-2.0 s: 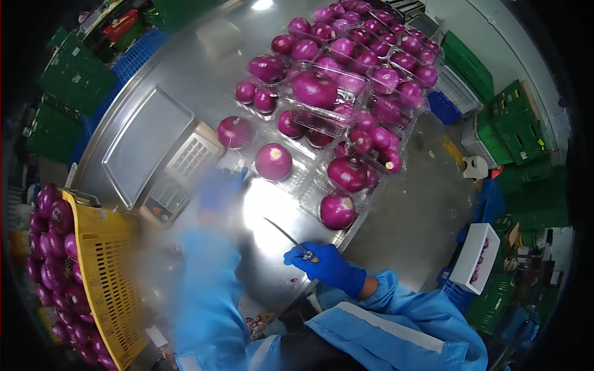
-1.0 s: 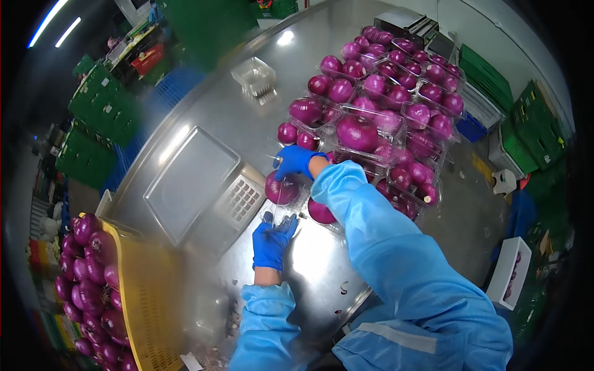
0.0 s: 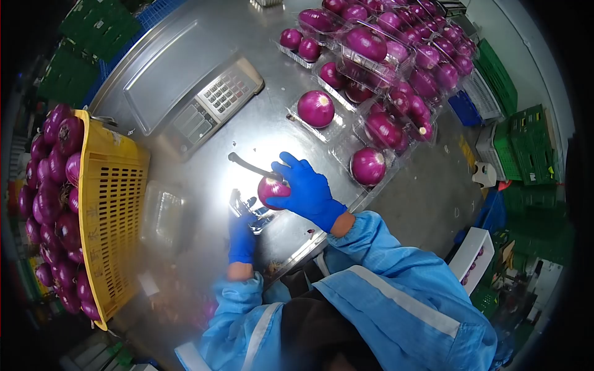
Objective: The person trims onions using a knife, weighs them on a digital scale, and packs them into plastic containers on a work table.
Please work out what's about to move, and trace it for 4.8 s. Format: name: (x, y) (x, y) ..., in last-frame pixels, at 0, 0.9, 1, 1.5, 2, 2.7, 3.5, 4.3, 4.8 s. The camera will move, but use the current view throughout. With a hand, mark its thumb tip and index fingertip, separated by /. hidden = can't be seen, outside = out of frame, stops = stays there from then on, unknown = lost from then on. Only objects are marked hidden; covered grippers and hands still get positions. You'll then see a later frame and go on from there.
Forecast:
curved knife: (260, 171) (306, 161) (304, 167) (384, 180) (467, 128) (459, 125) (465, 124) (468, 158) (249, 243)
large red onion: (274, 192) (284, 194) (285, 193) (349, 181) (444, 111) (434, 104) (441, 99) (420, 84) (420, 84)
clear plastic tray: (261, 204) (273, 204) (274, 202) (324, 186) (430, 103) (422, 96) (423, 88) (406, 79) (406, 79)
left hand: (252, 211)/(235, 190) (252, 217)/(242, 198) (253, 218)/(245, 201) (297, 198)/(286, 166) (418, 99)/(409, 83) (421, 109)/(421, 77) (440, 113)/(438, 84) (229, 188)/(208, 165) (174, 241)/(171, 235)
right hand: (275, 202)/(275, 167) (302, 193)/(305, 165) (307, 189)/(309, 170) (377, 188)/(382, 173) (457, 127)/(454, 129) (452, 119)/(447, 122) (450, 119)/(449, 123) (440, 159)/(437, 150) (260, 252)/(255, 243)

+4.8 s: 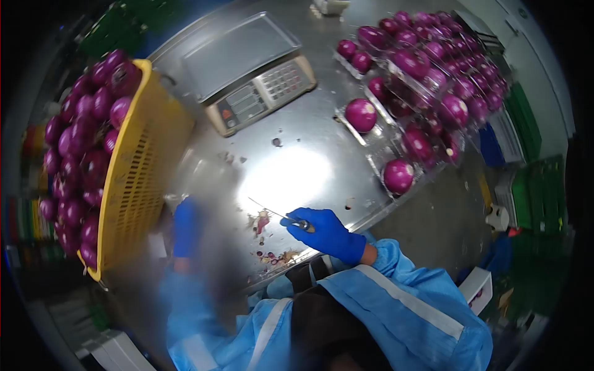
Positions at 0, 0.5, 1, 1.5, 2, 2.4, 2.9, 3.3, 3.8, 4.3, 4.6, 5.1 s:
curved knife: (283, 217) (311, 212) (293, 210) (254, 235) (216, 274) (230, 281) (241, 256) (239, 291) (242, 265) (308, 183) (311, 177) (243, 262)
clear plastic tray: (190, 185) (302, 181) (313, 184) stops
dark red onion: hidden hidden hidden (53, 197) (210, 265) (228, 284) (215, 290) (228, 279) (229, 280) (320, 188) (325, 183) (324, 182)
left hand: (200, 208)/(199, 201) (284, 212)/(284, 209) (98, 187)/(76, 166) (73, 190)/(47, 172) (187, 283)/(194, 250) (208, 306)/(211, 265) (195, 304)/(200, 277) (217, 294)/(227, 272) (199, 290)/(221, 270) (303, 234)/(281, 211) (292, 232)/(278, 211) (82, 212)/(56, 213)
right hand: (292, 228)/(289, 219) (301, 234)/(294, 224) (286, 225)/(277, 216) (253, 245)/(248, 232) (235, 275)/(237, 254) (246, 282)/(248, 262) (258, 262)/(263, 260) (255, 292)/(257, 272) (257, 277)/(252, 257) (316, 214)/(312, 170) (322, 201)/(319, 160) (257, 267)/(240, 248)

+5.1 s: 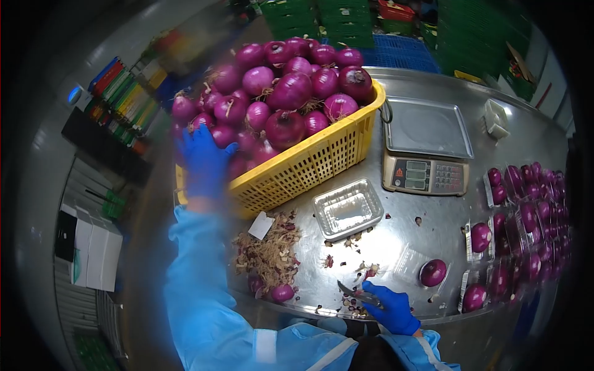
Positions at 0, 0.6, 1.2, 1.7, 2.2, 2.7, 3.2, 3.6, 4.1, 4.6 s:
curved knife: (360, 297) (386, 285) (373, 289) (346, 303) (361, 285) (375, 279) (379, 305) (456, 286) (443, 274) (526, 282)
clear plastic tray: (420, 268) (420, 268) (420, 268) (420, 268) (420, 268) (420, 268) (420, 268) (426, 270) (409, 267) (484, 252)
dark red onion: (432, 273) (432, 273) (432, 273) (432, 273) (432, 273) (432, 273) (432, 273) (432, 273) (430, 274) (509, 267)
red onion: (202, 134) (299, 233) (343, 302) (329, 295) (305, 294) (351, 295) (349, 281) (420, 268) (409, 267) (499, 252)
left hand: (233, 146)/(203, 121) (296, 254)/(284, 205) (347, 325)/(346, 276) (313, 287)/(331, 286) (285, 283)/(315, 281) (333, 288)/(342, 279) (356, 291)/(347, 264) (415, 282)/(426, 252) (395, 271)/(393, 264) (487, 269)/(487, 249)
right hand: (367, 307)/(369, 285) (374, 292)/(379, 282) (379, 302)/(383, 296) (358, 311)/(369, 299) (365, 300)/(369, 298) (366, 298)/(374, 282) (369, 308)/(372, 306) (436, 297)/(449, 285) (431, 287)/(436, 285) (508, 288)/(513, 285)

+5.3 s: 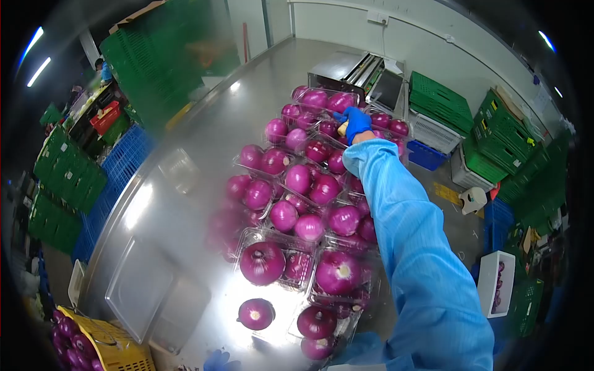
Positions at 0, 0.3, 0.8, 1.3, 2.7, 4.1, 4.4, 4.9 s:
curved knife: (345, 124) (345, 124) (330, 73) outside outside outside outside outside
clear plastic tray: (327, 100) (338, 109) hidden hidden hidden hidden hidden hidden
red onion: (314, 99) (328, 108) hidden hidden hidden hidden hidden hidden
left hand: (228, 366)/(222, 355) (231, 357)/(224, 346) outside outside unknown
right hand: (342, 114)/(343, 113) (341, 122)/(351, 117) (329, 102)/(328, 102) outside outside outside outside outside

